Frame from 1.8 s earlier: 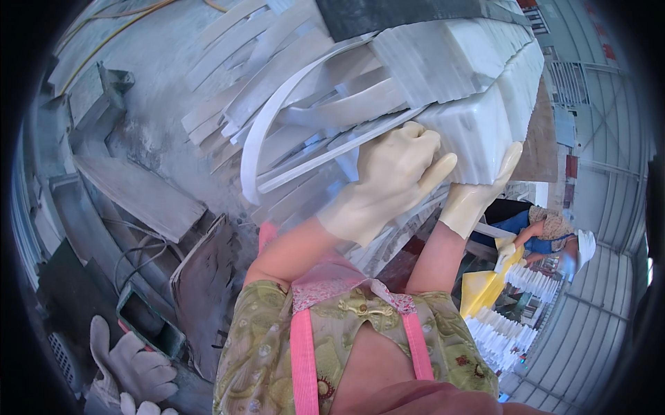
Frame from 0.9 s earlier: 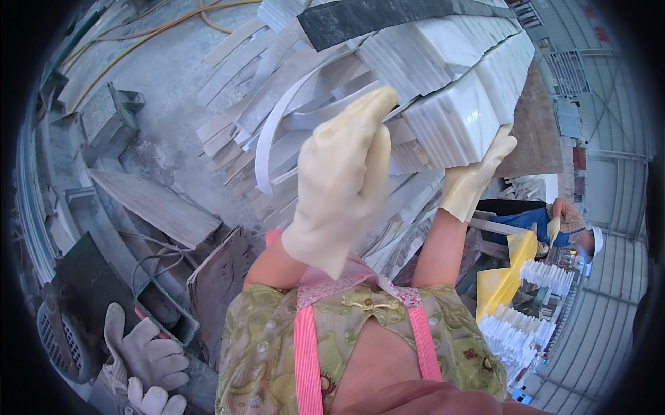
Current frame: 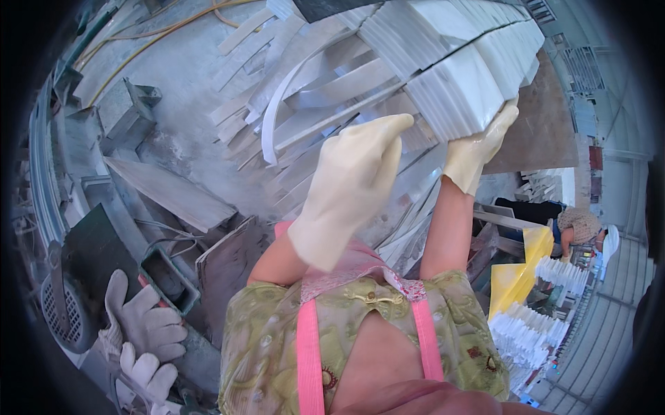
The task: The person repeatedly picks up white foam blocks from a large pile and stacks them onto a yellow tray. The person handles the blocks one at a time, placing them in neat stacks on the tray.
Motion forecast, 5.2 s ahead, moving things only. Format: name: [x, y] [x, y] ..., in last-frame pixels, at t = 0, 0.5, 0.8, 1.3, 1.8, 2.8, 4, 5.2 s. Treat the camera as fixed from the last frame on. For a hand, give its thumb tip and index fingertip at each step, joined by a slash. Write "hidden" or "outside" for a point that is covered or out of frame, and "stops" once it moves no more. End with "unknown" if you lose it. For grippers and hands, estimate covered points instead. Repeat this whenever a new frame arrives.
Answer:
left hand: [390, 135]/[404, 116] [389, 127]/[388, 113] [421, 95]/[411, 61] [430, 63]/[423, 46] [417, 52]/[410, 36] [435, 382]/[426, 380] [478, 379]/[473, 375] [485, 360]/[480, 353]
right hand: [518, 104]/[507, 79] [502, 118]/[491, 91] [517, 111]/[494, 81] [485, 98]/[491, 92] [495, 183]/[488, 159] [423, 387]/[418, 382] [466, 376]/[471, 376] [483, 362]/[483, 356]

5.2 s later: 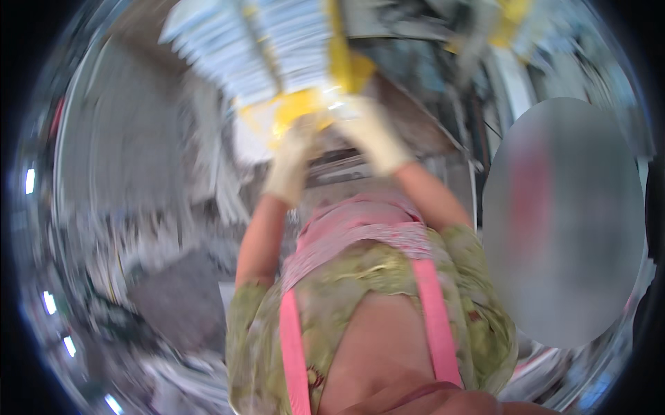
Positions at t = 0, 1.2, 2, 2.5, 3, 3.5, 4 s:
small stack of white square tiles: [328, 102] [286, 124] [285, 125] [223, 191] [166, 256] [133, 238] [104, 205]
left hand: [312, 118]/[319, 120] [282, 111]/[289, 128] [288, 121]/[279, 132] [235, 190]/[227, 204] [177, 252]/[181, 261] [134, 245]/[137, 235] [105, 212]/[109, 203]
right hand: [334, 120]/[333, 114] [504, 111]/[499, 104] [318, 117]/[304, 99] [227, 170]/[199, 170] [150, 261]/[151, 245] [123, 235]/[125, 224] [102, 199]/[101, 191]

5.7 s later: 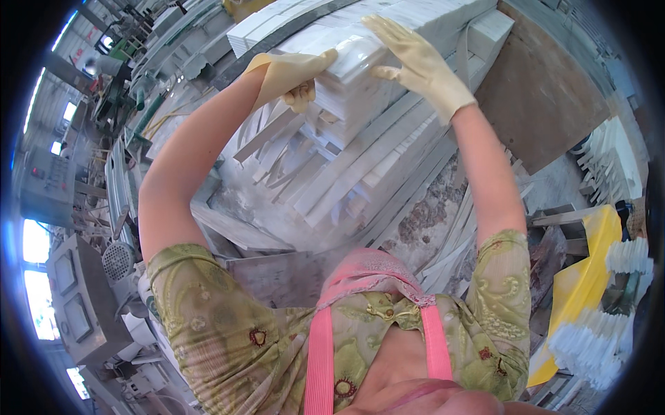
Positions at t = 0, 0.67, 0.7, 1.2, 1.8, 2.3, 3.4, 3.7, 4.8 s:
small stack of white square tiles: [351, 62] [345, 61] [345, 61] [341, 58] [345, 65] [330, 59] [338, 59] stops
white square tile: hidden hidden hidden hidden [355, 60] [365, 55] [406, 87] [400, 89] [482, 143]
left hand: [337, 55]/[307, 91] [325, 64]/[322, 94] [322, 69]/[322, 94] [369, 82]/[340, 86] [363, 86]/[337, 87] [362, 81]/[338, 86] [321, 58]/[310, 52] [319, 59]/[308, 53] [469, 134]/[488, 122]
right hand: [370, 68]/[366, 26] [385, 59]/[361, 34] [387, 59]/[361, 34] [380, 55]/[315, 34] [392, 76]/[320, 52] [387, 55]/[349, 43] [406, 86]/[406, 87] [402, 86]/[404, 86] [485, 155]/[492, 134]

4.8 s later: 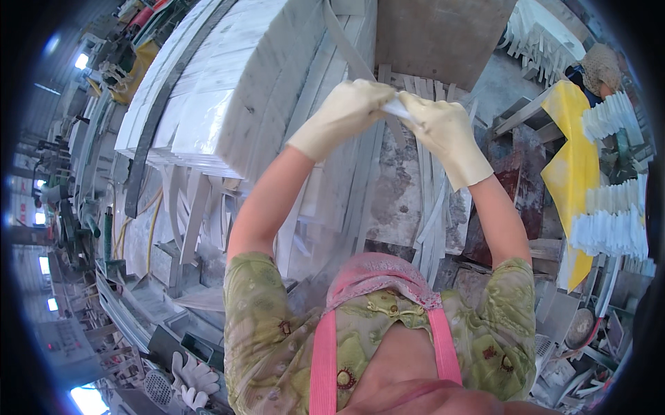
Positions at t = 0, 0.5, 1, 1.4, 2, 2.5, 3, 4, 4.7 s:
white square tile: [397, 108] [461, 136] [442, 89] [367, 9] outside outside hidden hidden hidden
long thin grey-white strip: [351, 54] [347, 80] [300, 69] [294, 94] [294, 94] [294, 94] [294, 94] hidden hidden
left hand: [379, 108]/[392, 83] [353, 61]/[337, 63] [327, 91]/[315, 73] [338, 91]/[322, 74] [339, 95]/[324, 77] [339, 96]/[323, 78] [339, 93]/[322, 76] [479, 291]/[475, 288] [571, 329]/[570, 325]
right hand: [406, 121]/[402, 95] [464, 138]/[466, 139] [448, 89]/[445, 92] [372, 11]/[374, 12] outside [342, 11]/[368, 8] [402, 116]/[400, 93] [478, 348]/[472, 344] [564, 330]/[560, 327]

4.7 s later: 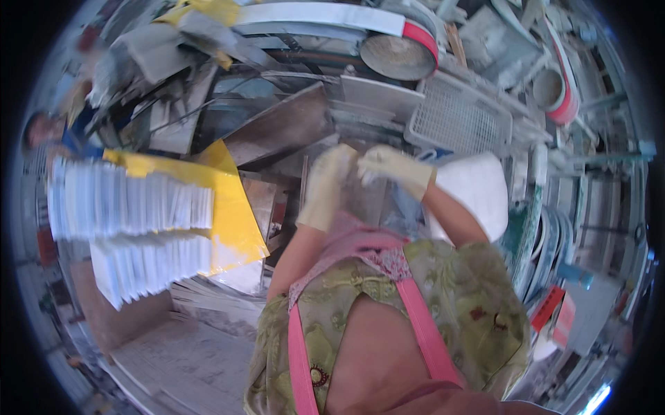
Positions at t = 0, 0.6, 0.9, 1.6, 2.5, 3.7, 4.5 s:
small bunch of white square tiles: hidden [389, 29] [385, 28] [362, 24] [230, 246] [218, 260] [222, 241]
white square tile: hidden hidden hidden hidden hidden [319, 13] [273, 31]
left hand: [355, 161]/[353, 155] [266, 132]/[273, 131] [286, 99]/[293, 102] [290, 116]/[297, 115] [213, 233]/[223, 241] [225, 237]/[220, 248] [224, 224]/[224, 238]
right hand: [363, 163]/[359, 172] [400, 46]/[388, 18] [395, 38]/[380, 19] [367, 34]/[347, 17] [247, 249]/[229, 238] [332, 19]/[316, 9] [272, 38]/[271, 33]

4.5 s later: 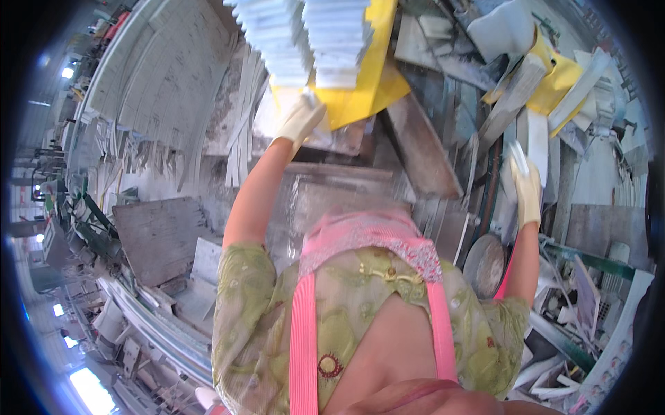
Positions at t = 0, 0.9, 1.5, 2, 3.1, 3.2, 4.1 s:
white square tile: hidden hidden [534, 148] [528, 149] [520, 221] [521, 219] [529, 193]
left hand: [324, 104]/[311, 102] [321, 105]/[300, 97] [318, 104]/[300, 92] [311, 107]/[292, 97] [313, 99]/[298, 86] [313, 100]/[297, 88] [318, 99]/[297, 90]
right hand: [509, 157]/[516, 154] [400, 132]/[394, 123] [529, 141]/[539, 137] [514, 139]/[530, 133] [508, 237]/[523, 217] [511, 232]/[524, 216] [528, 202]/[538, 188]

